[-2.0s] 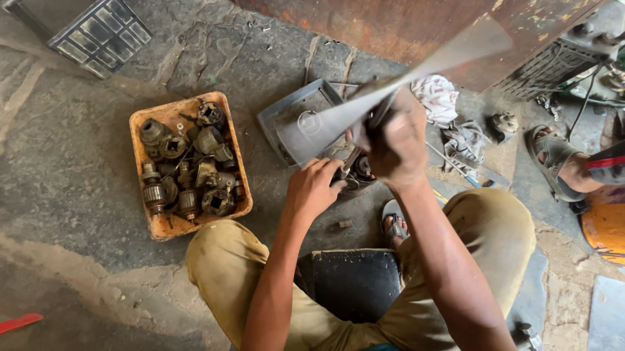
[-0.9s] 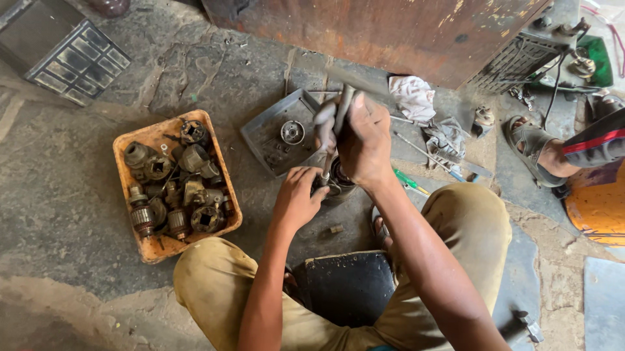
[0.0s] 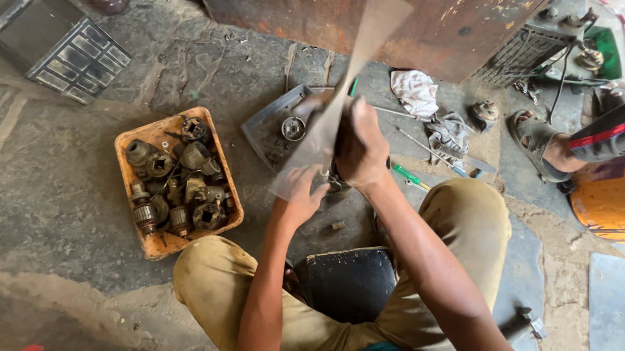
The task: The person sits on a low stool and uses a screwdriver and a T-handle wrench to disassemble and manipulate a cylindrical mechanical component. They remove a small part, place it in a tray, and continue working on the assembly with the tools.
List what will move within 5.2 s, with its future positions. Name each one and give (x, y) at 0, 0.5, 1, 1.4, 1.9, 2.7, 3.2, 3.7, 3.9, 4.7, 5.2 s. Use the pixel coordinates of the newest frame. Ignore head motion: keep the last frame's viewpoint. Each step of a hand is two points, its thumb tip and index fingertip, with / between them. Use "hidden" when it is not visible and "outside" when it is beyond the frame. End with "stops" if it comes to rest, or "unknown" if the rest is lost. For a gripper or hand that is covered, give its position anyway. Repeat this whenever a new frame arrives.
large T-handle socket wrench: (334, 115) (332, 112) (341, 112) (342, 109) (340, 110) (334, 110) (341, 105) (338, 103) (339, 103) (338, 102) (332, 112)
right hand: (348, 102)/(304, 107) (346, 96)/(324, 110) (331, 105)/(348, 96) (363, 101)/(326, 99) (365, 82)/(333, 102) (364, 88)/(323, 94) (358, 80)/(335, 95) (353, 80)/(336, 88) (367, 77)/(330, 91) (333, 101)/(344, 83) (355, 83)/(322, 95)

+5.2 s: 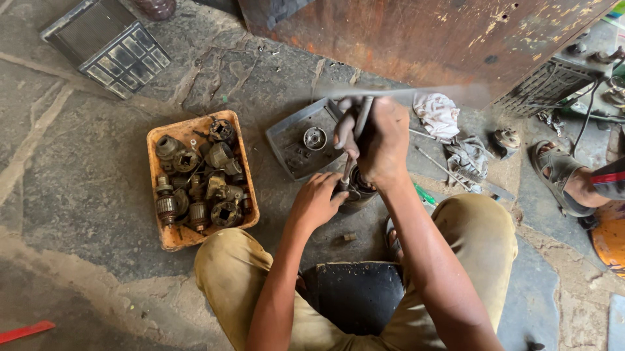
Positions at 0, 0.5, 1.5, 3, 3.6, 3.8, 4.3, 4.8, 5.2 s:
large T-handle socket wrench: (361, 122) (358, 121) (360, 115) (373, 116) (376, 135) (372, 120) (369, 117) (368, 123) (360, 120)
right hand: (387, 97)/(353, 106) (369, 101)/(356, 101) (380, 95)/(361, 72) (354, 111)/(378, 95) (390, 82)/(350, 114) (407, 86)/(357, 104) (378, 92)/(385, 92) (415, 83)/(343, 99) (363, 117)/(377, 99)

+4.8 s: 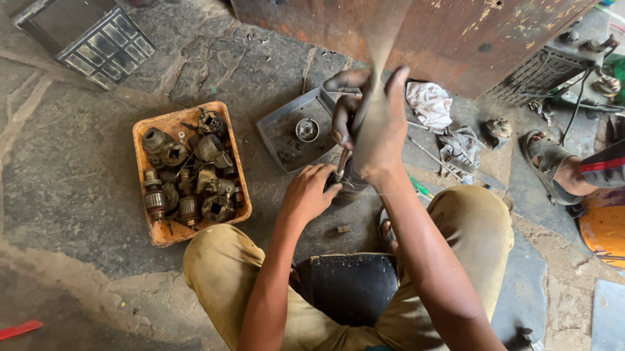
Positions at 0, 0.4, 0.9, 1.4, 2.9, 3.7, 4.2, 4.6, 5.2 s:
right hand: (410, 71)/(335, 88) (356, 106)/(371, 87) (370, 70)/(341, 96) (351, 97)/(354, 83) (368, 84)/(379, 80) (360, 99)/(368, 91) (382, 93)/(343, 102) (363, 97)/(361, 105) (345, 105)/(365, 88)

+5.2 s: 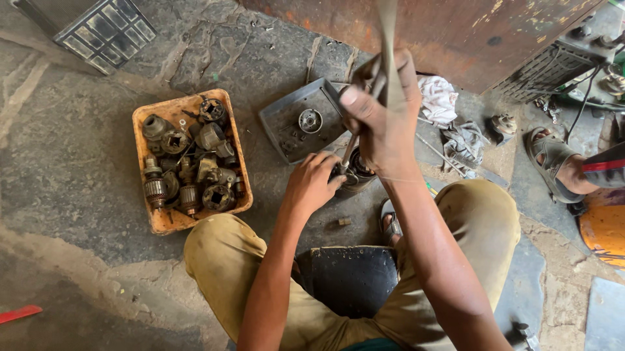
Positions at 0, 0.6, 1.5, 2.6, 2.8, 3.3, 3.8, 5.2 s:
large T-handle socket wrench: (372, 99) (375, 125) (474, 155) (456, 121) (406, 174) (395, 208) (388, 211) (402, 221)
left hand: (343, 179)/(338, 160) (344, 179)/(339, 162) (318, 133)/(317, 123) (340, 184)/(334, 166) (342, 181)/(337, 164) (344, 185)/(342, 169) (359, 202)/(364, 191) (363, 180)/(370, 133)
right hand: (355, 94)/(375, 77) (409, 71)/(351, 115) (502, 112)/(479, 134) (460, 102)/(436, 122) (395, 185)/(387, 203) (381, 226)/(383, 238) (370, 227)/(372, 236) (390, 261)/(379, 275)

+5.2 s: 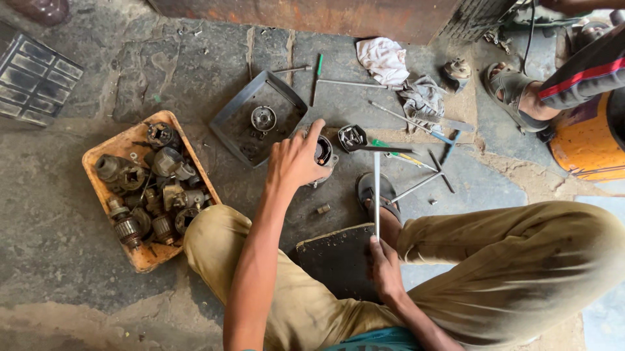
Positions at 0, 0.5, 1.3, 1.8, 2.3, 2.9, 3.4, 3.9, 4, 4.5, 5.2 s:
large T-handle socket wrench: (377, 195) (359, 199) (368, 194) (370, 196) (365, 209) (358, 209) (400, 151) (406, 157) (408, 158) stops
cylindrical metal motor housing: (318, 151) (318, 151) (278, 127) (243, 126) (230, 119) (234, 125) stops
small dark motor part: hidden hidden hidden hidden hidden hidden hidden hidden hidden (292, 153) (272, 132)
left hand: (326, 166)/(318, 118) (326, 165)/(314, 127) (301, 135)/(258, 105) (251, 119)/(208, 94) (239, 122)/(215, 101) (247, 116)/(213, 94) (328, 150)/(315, 125) (301, 183)/(293, 162) (305, 172)/(289, 143) (311, 156)/(303, 136) (290, 134)/(282, 122)
right hand: (375, 237)/(367, 253) (369, 237)/(364, 253) (372, 232)/(367, 247) (356, 239)/(361, 250) (349, 247)/(353, 256) (345, 249)/(347, 257) (385, 178)/(375, 174) (408, 172)/(409, 174) (413, 176)/(416, 177) (351, 140)/(350, 138) (331, 153)/(328, 154)

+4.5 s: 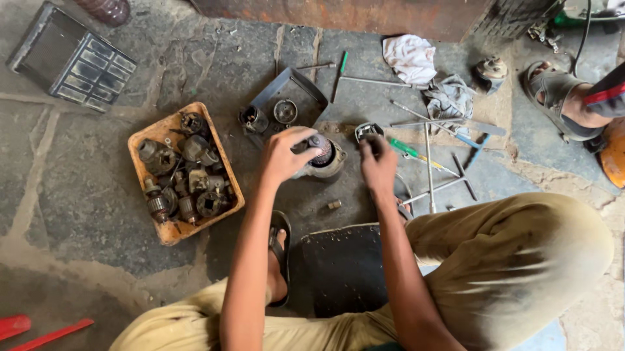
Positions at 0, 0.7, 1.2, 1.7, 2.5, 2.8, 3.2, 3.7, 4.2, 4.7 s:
starter motor assembly with solenoid: (320, 160) (320, 160) (320, 160) (314, 160) (320, 165) (332, 158) (340, 168) (331, 160) (346, 159) (345, 162)
small dark motor part: (301, 146) (286, 125) hidden hidden hidden hidden hidden hidden hidden hidden
left hand: (319, 150)/(313, 130) (301, 128)/(296, 116) (286, 93)/(260, 73) (292, 175)/(309, 167) (291, 176)/(296, 162) (306, 177)/(318, 153) (317, 175)/(328, 160) (330, 187)/(322, 153) (324, 184)/(322, 152) (324, 188)/(323, 155)
right hand: (363, 137)/(362, 135) (343, 149)/(340, 150) (360, 144)/(358, 145) (360, 150)/(359, 151) (324, 181)/(328, 157) (341, 177)/(347, 150) (351, 179)/(354, 155) (336, 166)/(329, 147) (422, 149)/(417, 149) (479, 137)/(489, 143)

